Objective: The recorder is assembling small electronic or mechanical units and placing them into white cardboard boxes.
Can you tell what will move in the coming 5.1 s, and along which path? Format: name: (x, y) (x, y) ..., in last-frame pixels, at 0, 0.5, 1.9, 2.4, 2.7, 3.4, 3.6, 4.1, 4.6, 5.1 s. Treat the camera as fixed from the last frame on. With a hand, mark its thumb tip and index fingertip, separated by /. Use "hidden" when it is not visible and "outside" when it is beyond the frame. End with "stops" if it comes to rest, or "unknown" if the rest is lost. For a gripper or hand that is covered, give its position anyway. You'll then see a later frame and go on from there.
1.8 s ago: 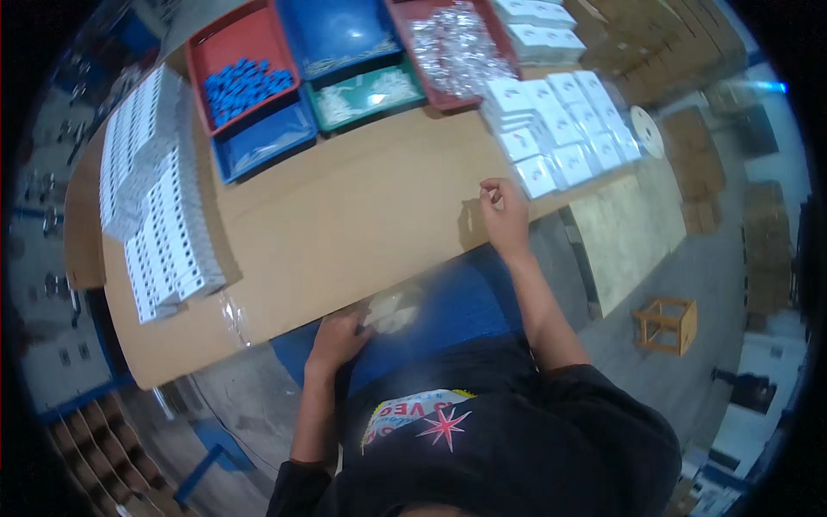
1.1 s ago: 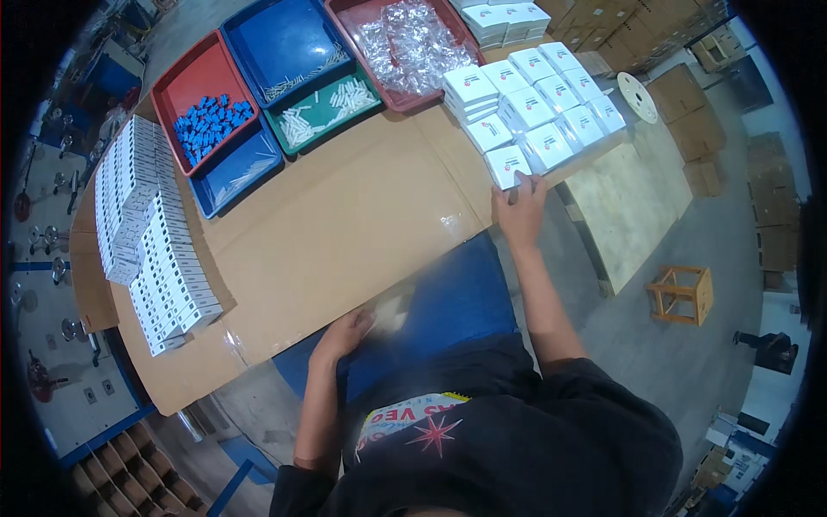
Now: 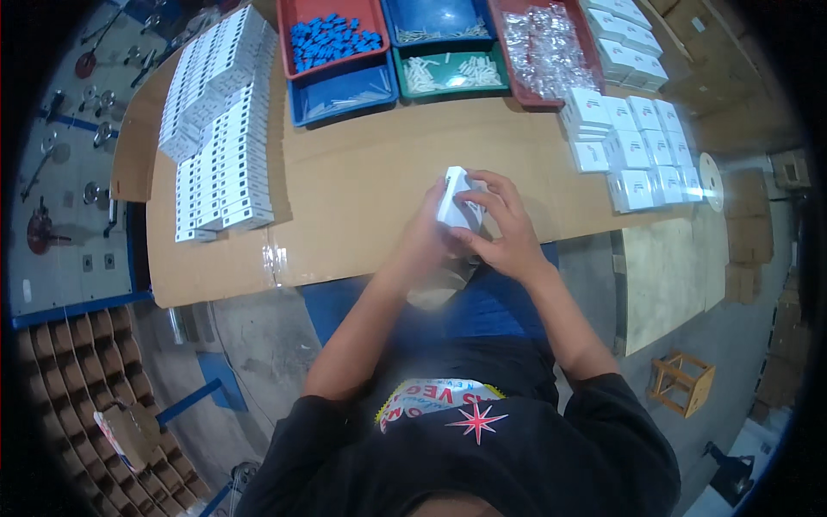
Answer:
white square device housing: (456, 199) (446, 233) (447, 235) (446, 223) (440, 213) (421, 193) stops
white square cover plate: (470, 204) (456, 227) (457, 233) (463, 225) (498, 195) (492, 185) stops
left hand: (434, 178)/(463, 180) (442, 192)/(468, 197) (450, 202)/(469, 201) (436, 199)/(461, 202) (420, 191)/(449, 187) (430, 212)/(393, 180) (429, 219)/(397, 179) (426, 228)/(393, 183) (421, 223)/(393, 187) (418, 225)/(395, 188)
right hand: (459, 228)/(466, 199) (449, 236)/(439, 214) (445, 240)/(445, 215) (451, 235)/(454, 213) (478, 193)/(495, 181) (483, 207)/(484, 191) (488, 205)/(485, 188) (510, 164)/(513, 150) (537, 67)/(541, 63) (541, 71)/(540, 70)

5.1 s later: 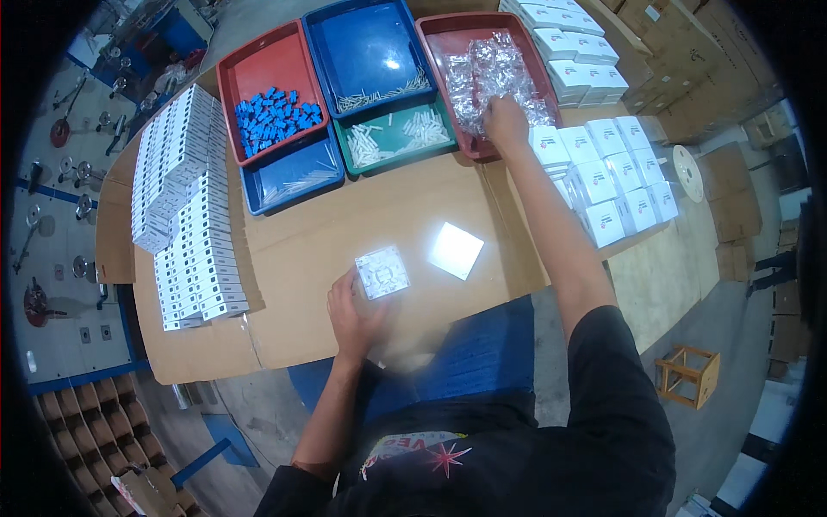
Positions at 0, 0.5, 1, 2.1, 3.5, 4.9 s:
small clear plastic bag: hidden (498, 121) (419, 237) (369, 292) hidden (375, 303)
white plastic wall plugs: hidden hidden hidden hidden (392, 142) (374, 292)
left hand: (384, 299)/(355, 268) (377, 297)/(351, 269) (386, 277)/(386, 265) (360, 293)/(373, 284) (369, 291)/(371, 286) (371, 297)/(369, 285)
right hand: (492, 111)/(492, 109) (490, 118)/(495, 117) (433, 251)/(432, 247) (413, 141)/(412, 133) (394, 145)/(392, 140) (380, 291)/(382, 282)

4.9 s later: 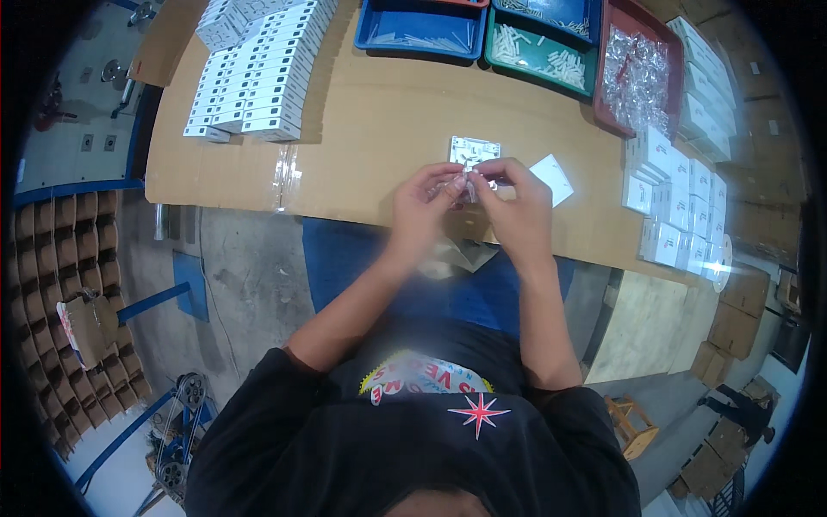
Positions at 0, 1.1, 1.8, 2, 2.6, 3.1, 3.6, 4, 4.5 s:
small clear plastic bag: (461, 187) (464, 190) (458, 191) (457, 195) (472, 173) (470, 173) (467, 178) (446, 180) (441, 188)
white plastic wall plugs: (470, 174) (470, 180) (464, 182) (459, 195) (470, 176) (468, 177) (466, 182) hidden hidden
left hand: (459, 179)/(459, 168) (455, 178)/(456, 164) (448, 176)/(456, 172) (451, 175)/(458, 173) (446, 173)/(466, 175) (454, 172)/(460, 160) (451, 172)/(456, 170) (435, 175)/(439, 170) (429, 178)/(434, 178)
right hand: (478, 177)/(484, 170) (475, 184)/(477, 179) (473, 189)/(472, 178) (469, 196)/(468, 183) (488, 179)/(487, 173) (489, 178)/(489, 172) (483, 181)/(478, 175) (539, 110)/(534, 105) (551, 21)/(549, 18)

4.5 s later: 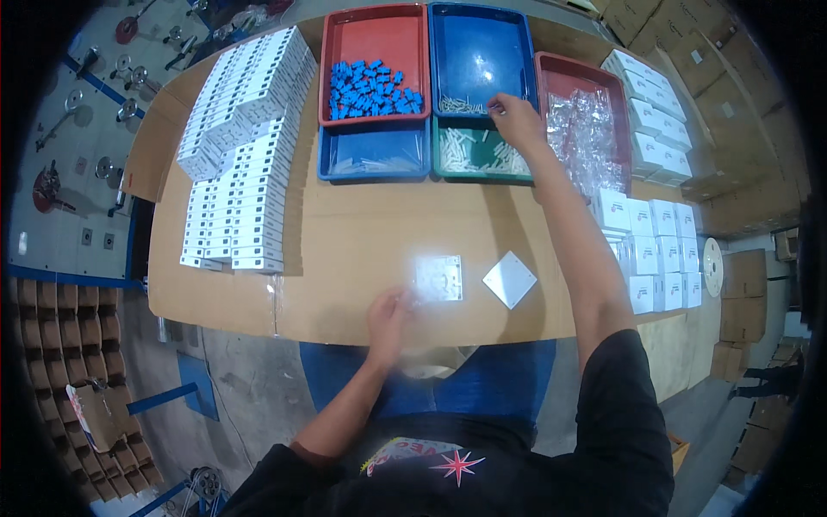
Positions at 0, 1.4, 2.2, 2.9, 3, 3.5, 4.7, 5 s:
small metal screws: hidden hidden (501, 108) (450, 267) (440, 279) (431, 296) hidden hidden
left hand: (403, 294)/(409, 291) (404, 295)/(410, 293) (403, 293)/(410, 292) (407, 287)/(416, 283) (408, 286)/(416, 282) (414, 287)/(420, 280) (417, 290)/(431, 282) (414, 289)/(424, 280)
right hand: (492, 109)/(491, 106) (486, 101)/(486, 100) (501, 109)/(503, 107) (451, 265)/(452, 262) (443, 279)/(446, 276) (436, 297)/(440, 293) (441, 299)/(442, 291) (443, 291)/(445, 285)

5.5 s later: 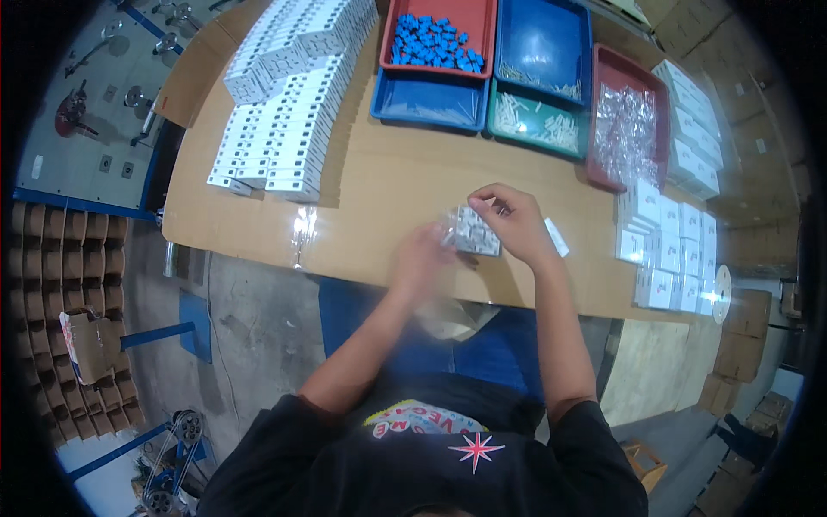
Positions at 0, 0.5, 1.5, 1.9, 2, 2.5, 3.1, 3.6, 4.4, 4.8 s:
small clear plastic bag: (452, 230) (444, 248) (445, 245) (446, 232) (449, 233) (452, 240) (452, 247) (455, 248) (461, 253) (465, 252)
thin translucent plastic stick: hidden hidden (466, 113) (482, 198) (475, 212) (465, 229) (457, 238) hidden hidden hidden
left hand: (437, 231)/(443, 228) (437, 239)/(439, 237) (429, 237)/(440, 236) (436, 226)/(447, 224) (440, 228)/(449, 225) (451, 239)/(452, 231) (456, 245)/(456, 235) (446, 237)/(450, 233) (447, 237)/(454, 230) (456, 247)/(457, 235)
right hand: (475, 203)/(475, 200) (475, 113)/(473, 108) (469, 119)/(470, 115) (485, 198)/(487, 193) (480, 214)/(484, 209) (477, 228)/(482, 222) (469, 236)/(475, 231) (468, 246)/(465, 236) (478, 249)/(479, 238) (478, 255)/(476, 245)

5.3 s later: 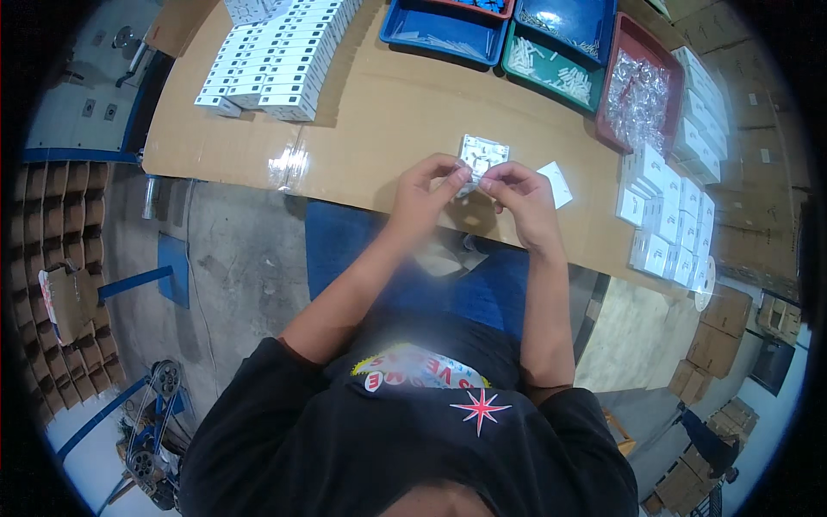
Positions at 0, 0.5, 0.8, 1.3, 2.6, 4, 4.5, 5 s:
small clear plastic bag: (470, 185) (463, 192) (465, 192) (469, 197) (484, 164) (476, 159) stops
small blue connector: hidden hidden hidden hidden hidden hidden outside (488, 84)
left hand: (463, 174)/(463, 170) (460, 174)/(463, 174) (461, 171)/(464, 175) (465, 196)/(461, 186) (468, 168)/(469, 161) (454, 192)/(445, 155) (456, 191)/(447, 148) (460, 191)/(454, 136)
right hand: (483, 183)/(482, 178) (471, 182)/(473, 181) (473, 184)/(475, 184) (480, 194)/(480, 189) (494, 177)/(493, 167) outside outside (501, 88)/(491, 78)

